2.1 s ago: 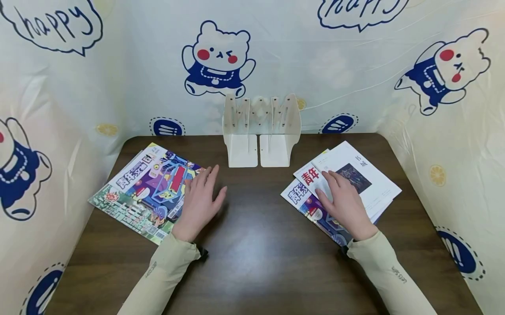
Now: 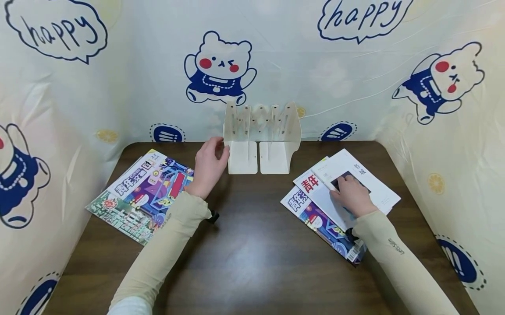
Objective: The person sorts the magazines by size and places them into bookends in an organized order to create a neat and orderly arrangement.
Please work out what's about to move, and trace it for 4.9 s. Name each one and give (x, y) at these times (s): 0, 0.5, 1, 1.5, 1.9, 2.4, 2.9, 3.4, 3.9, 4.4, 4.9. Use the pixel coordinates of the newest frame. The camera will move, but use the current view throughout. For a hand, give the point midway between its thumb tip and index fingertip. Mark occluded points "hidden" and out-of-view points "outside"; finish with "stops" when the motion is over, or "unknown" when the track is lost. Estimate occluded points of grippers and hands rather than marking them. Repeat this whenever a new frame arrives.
white book with dark cover picture: (358, 185) (358, 184) (359, 184) (360, 185) (361, 185) (361, 186) (361, 187) (364, 188) (366, 185) (357, 174) (358, 170)
right hand: (328, 187) (328, 190) (325, 191) (329, 189) (333, 188) (335, 184) (334, 187) (336, 183) (343, 179) (351, 171) (355, 169)

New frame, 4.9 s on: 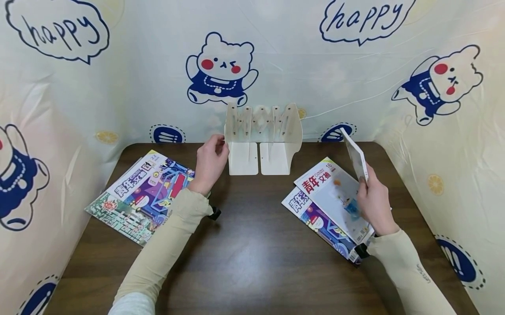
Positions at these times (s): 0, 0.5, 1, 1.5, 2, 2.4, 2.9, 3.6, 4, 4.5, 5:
white book with dark cover picture: (360, 171) (359, 171) (355, 173) (351, 176) (345, 176) (341, 176) (334, 174) (322, 171) (317, 168) (314, 161) (311, 154)
right hand: (356, 170) (356, 170) (355, 172) (351, 173) (346, 176) (343, 176) (337, 179) (324, 177) (318, 174) (315, 169) (310, 159)

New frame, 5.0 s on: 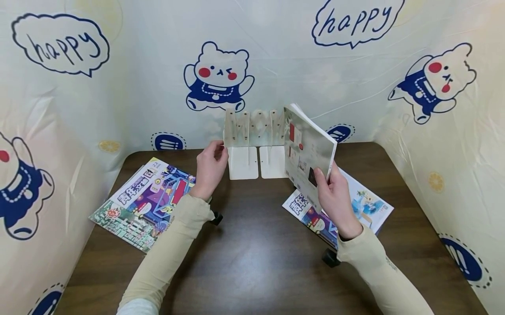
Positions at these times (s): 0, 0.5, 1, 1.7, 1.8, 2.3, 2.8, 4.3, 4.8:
white book with dark cover picture: (307, 156) (299, 149) (293, 144) (286, 142) (286, 141) (283, 139) (280, 138) stops
right hand: (307, 161) (299, 151) (293, 147) (283, 148) (283, 147) (277, 146) (272, 146) (267, 146) (268, 146)

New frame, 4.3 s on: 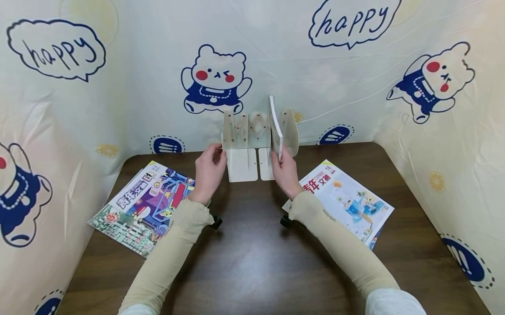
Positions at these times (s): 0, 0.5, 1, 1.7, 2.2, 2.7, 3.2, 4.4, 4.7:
right hand: (266, 148) (266, 147) (270, 154) (287, 164) (301, 173) (312, 189) (315, 203) (316, 204) (317, 207)

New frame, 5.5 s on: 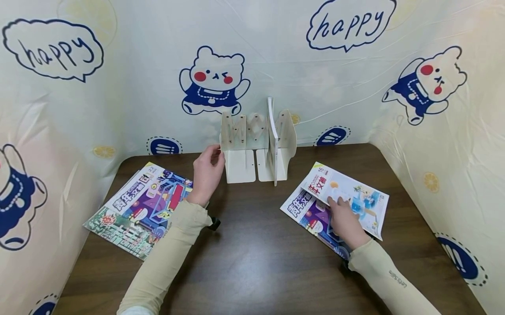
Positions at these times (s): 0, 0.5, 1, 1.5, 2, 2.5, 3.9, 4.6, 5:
white magazine with red title: (347, 196) (352, 196) (349, 187) (355, 173) (352, 174) (341, 173) (313, 180) (298, 179) (286, 177)
right hand: (323, 205) (331, 199) (341, 191) (351, 187) (351, 187) (339, 187) (315, 196) (301, 197) (290, 192)

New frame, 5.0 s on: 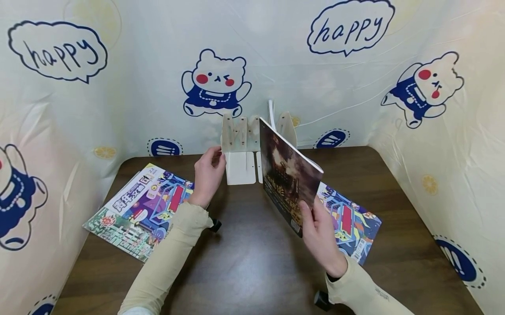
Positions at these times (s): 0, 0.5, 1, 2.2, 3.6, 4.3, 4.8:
white magazine with red title: (288, 178) (276, 169) (268, 156) (256, 140) (250, 141) (248, 141) (246, 141)
right hand: (291, 193) (278, 183) (268, 172) (253, 152) (245, 155) (241, 160) (243, 164)

